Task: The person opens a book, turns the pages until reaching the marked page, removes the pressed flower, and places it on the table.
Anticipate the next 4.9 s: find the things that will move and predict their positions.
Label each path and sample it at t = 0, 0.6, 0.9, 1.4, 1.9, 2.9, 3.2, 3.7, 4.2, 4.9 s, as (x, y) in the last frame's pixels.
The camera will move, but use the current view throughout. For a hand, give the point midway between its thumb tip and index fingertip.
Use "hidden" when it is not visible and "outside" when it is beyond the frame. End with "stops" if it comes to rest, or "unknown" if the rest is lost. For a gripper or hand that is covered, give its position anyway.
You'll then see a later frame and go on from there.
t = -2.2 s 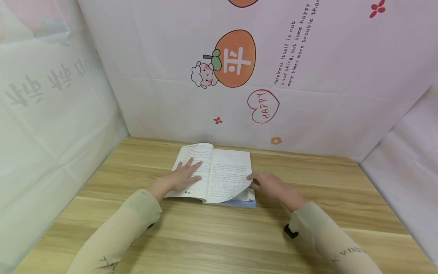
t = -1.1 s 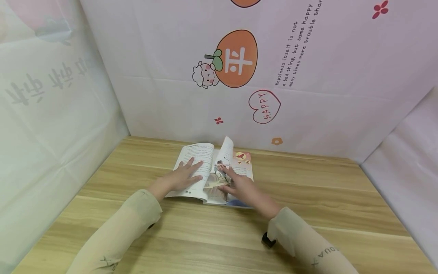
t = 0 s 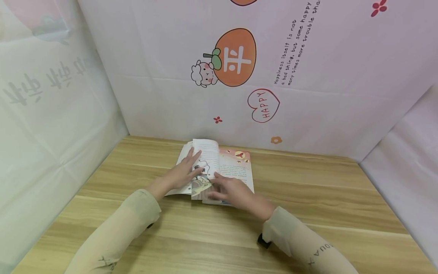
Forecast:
left hand: (206, 159) (209, 166) (207, 165) (204, 164) (203, 165) (208, 174) (210, 186) (209, 187) unknown
right hand: (213, 188) (211, 192) (220, 188) (240, 198) (246, 201) (248, 200) (251, 199) (252, 195) (248, 180) (230, 175)

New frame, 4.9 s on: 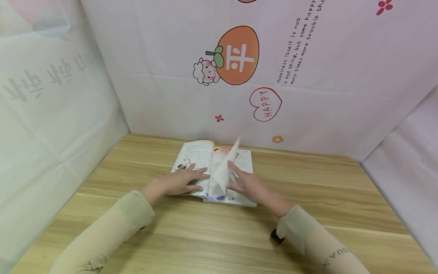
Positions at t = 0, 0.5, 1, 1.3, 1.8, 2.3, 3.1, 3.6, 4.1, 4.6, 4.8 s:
left hand: (211, 183) (209, 169) (214, 168) (216, 167) (218, 169) (215, 167) (207, 166) (205, 167) unknown
right hand: (231, 174) (227, 182) (219, 186) (215, 187) (213, 188) (220, 183) (233, 173) (239, 168) (236, 170) stops

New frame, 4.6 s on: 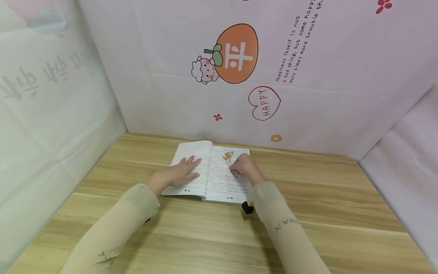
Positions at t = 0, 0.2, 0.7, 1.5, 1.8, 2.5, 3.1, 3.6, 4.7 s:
orange pressed flower: (229, 159) (227, 159) (222, 160) (227, 159) (228, 155) (233, 152) (242, 151) (250, 152) (268, 155)
right hand: (236, 170) (237, 170) (237, 171) (239, 168) (241, 164) (246, 161) (254, 160) (263, 161) (278, 165)

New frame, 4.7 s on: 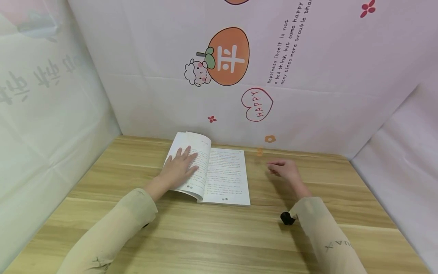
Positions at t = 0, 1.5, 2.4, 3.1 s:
paperback book with yellow cover: (207, 172) (207, 172) (209, 170) (222, 175)
orange pressed flower: (261, 155) (278, 162) stops
left hand: (201, 160) (186, 151) (188, 145) (214, 160)
right hand: (272, 165) (289, 171) stops

